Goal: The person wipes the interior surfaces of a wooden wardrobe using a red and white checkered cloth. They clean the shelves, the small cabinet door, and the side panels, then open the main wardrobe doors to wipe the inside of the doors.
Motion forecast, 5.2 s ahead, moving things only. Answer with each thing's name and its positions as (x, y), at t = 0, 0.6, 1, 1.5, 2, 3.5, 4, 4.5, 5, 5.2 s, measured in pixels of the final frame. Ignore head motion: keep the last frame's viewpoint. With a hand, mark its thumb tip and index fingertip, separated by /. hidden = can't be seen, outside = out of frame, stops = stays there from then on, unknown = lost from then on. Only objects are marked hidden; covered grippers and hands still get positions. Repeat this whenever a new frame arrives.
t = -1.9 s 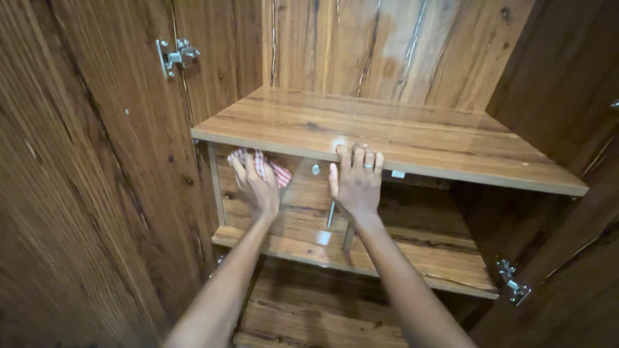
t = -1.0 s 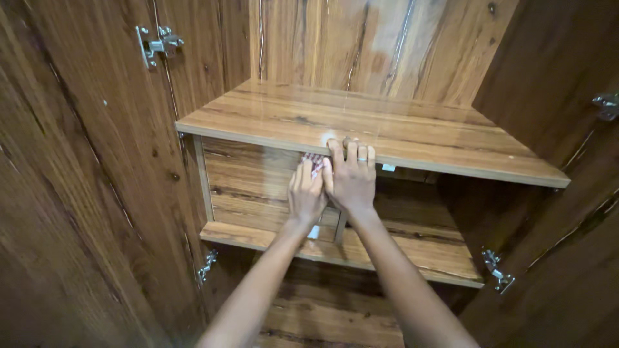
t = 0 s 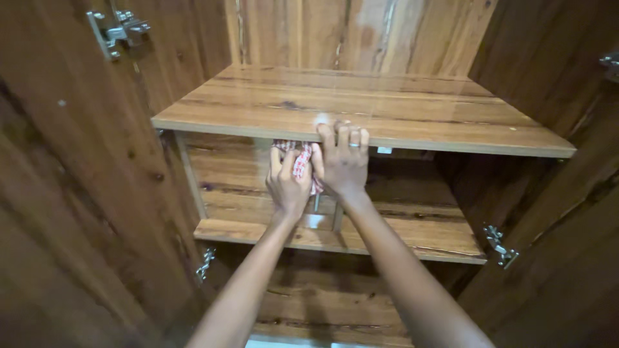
red and white checkered cloth: (301, 162) (282, 167) (238, 172) (285, 166) (271, 167) (263, 160) (202, 167) (215, 210) (260, 213) (283, 217)
left hand: (305, 161)/(299, 153) (281, 172)/(277, 163) (236, 168)/(227, 166) (285, 160)/(278, 153) (272, 166)/(262, 156) (264, 164)/(258, 156) (206, 170)/(197, 158) (221, 220)/(211, 204) (270, 222)/(258, 206) (291, 228)/(284, 209)

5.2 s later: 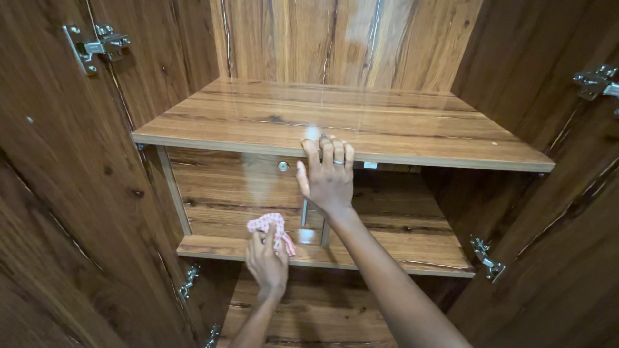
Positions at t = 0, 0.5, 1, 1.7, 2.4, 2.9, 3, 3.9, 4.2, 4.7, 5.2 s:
red and white checkered cloth: (273, 230) (292, 225) (287, 182) (288, 201) (290, 213) (304, 248) (310, 246) (323, 198) (321, 230) (324, 194) (332, 182)
left hand: (281, 241)/(273, 222) (294, 234)/(297, 217) (288, 190)/(288, 173) (291, 216)/(296, 194) (292, 223)/(292, 207) (302, 246)/(294, 234) (307, 259)/(304, 236) (282, 172)/(265, 136) (291, 176)/(266, 138) (290, 174)/(263, 139) (292, 168)/(262, 139)
right hand: (299, 163)/(307, 139) (301, 162)/(307, 140) (300, 161)/(307, 140) (298, 162)/(306, 140) (299, 162)/(307, 136) (310, 241)/(317, 220) (304, 250)/(306, 243) (330, 206)/(327, 181) (326, 237)/(320, 212) (328, 192)/(328, 177) (329, 181)/(349, 177)

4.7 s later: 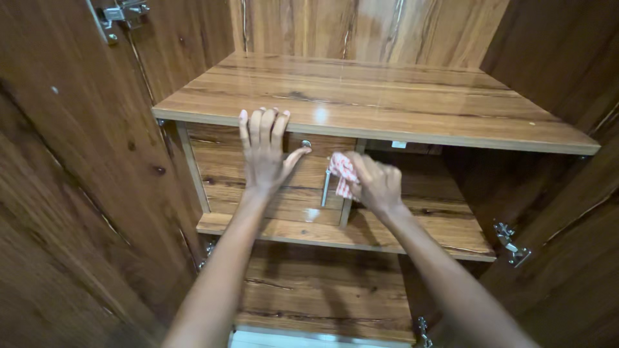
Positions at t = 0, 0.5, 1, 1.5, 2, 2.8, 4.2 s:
red and white checkered cloth: (342, 172) (352, 160) (340, 214) (338, 220) (353, 160) (346, 187) (341, 210)
left hand: (309, 151)/(284, 113) (312, 144)/(283, 113) (316, 144)/(286, 115) (313, 142)/(284, 114) (313, 159)/(286, 111) (303, 159)/(286, 111) (296, 164)/(285, 107)
right hand: (346, 171)/(347, 154) (349, 159)/(370, 154) (349, 221)/(355, 207) (346, 216)/(351, 210) (345, 145)/(373, 156) (335, 181)/(365, 177) (340, 208)/(358, 199)

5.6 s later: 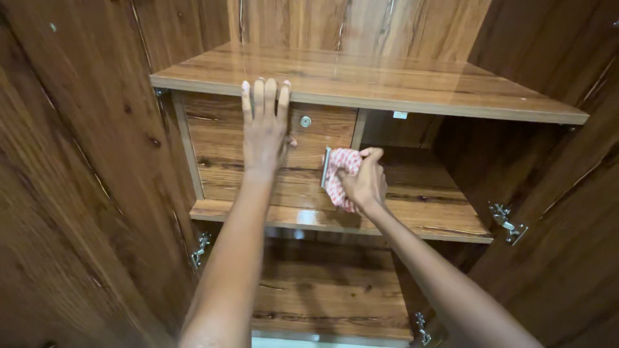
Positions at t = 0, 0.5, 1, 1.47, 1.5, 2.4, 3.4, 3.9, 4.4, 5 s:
red and white checkered cloth: (341, 175) (331, 182) (340, 172) (336, 184) (337, 186) (353, 142) (344, 193) (344, 167) (348, 146) (343, 197)
right hand: (338, 172)/(364, 155) (337, 175)/(341, 167) (343, 164)/(349, 153) (342, 182)/(344, 173) (344, 183)/(346, 173) (355, 128)/(364, 130) (343, 185)/(359, 183) (349, 159)/(362, 159) (346, 136)/(350, 142) (339, 192)/(361, 179)

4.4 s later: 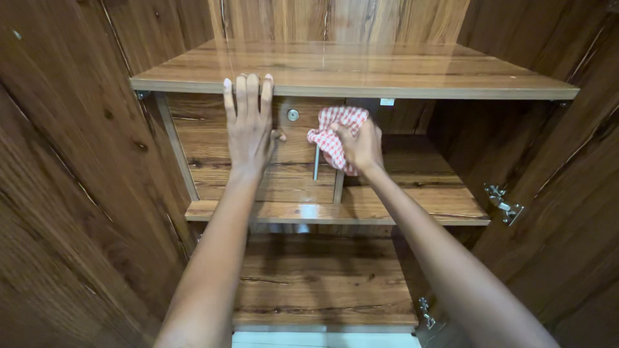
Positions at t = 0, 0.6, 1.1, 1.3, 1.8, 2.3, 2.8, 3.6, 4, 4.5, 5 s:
red and white checkered cloth: (337, 136) (336, 188) (326, 200) (325, 198) (329, 202) (330, 211) (311, 210) (270, 203) (301, 205) (289, 206) (232, 203)
left hand: (280, 135)/(264, 74) (282, 139)/(268, 76) (283, 135)/(269, 70) (281, 132)/(266, 65) (325, 204)/(303, 188) (318, 203)/(308, 207) (296, 197)/(284, 193) (296, 206)/(264, 197) (319, 219)/(310, 199) (299, 227)/(298, 200) (249, 240)/(245, 198)
right hand: (334, 126)/(339, 133) (331, 183)/(353, 169) (324, 200)/(355, 173) (322, 198)/(354, 178) (325, 202)/(343, 200) (338, 218)/(346, 189) (338, 236)/(348, 192) (338, 243)/(344, 188) (342, 246)/(345, 190) (347, 243)/(343, 188) (348, 243)/(345, 188)

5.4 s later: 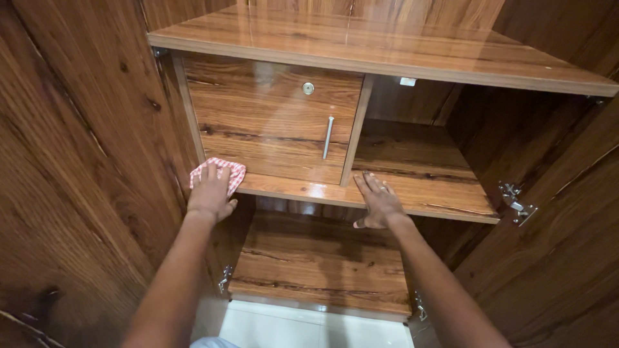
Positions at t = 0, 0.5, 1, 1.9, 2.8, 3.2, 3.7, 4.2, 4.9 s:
red and white checkered cloth: (219, 174) (227, 173) (230, 175) (295, 187) (317, 195) (263, 189) (224, 182) stops
left hand: (234, 204)/(226, 170) (220, 191)/(221, 170) (236, 195)/(234, 173) (301, 209)/(298, 184) (306, 216)/(313, 187) (259, 214)/(260, 178) (223, 207)/(221, 173) (217, 199)/(214, 178) (228, 210)/(215, 176)

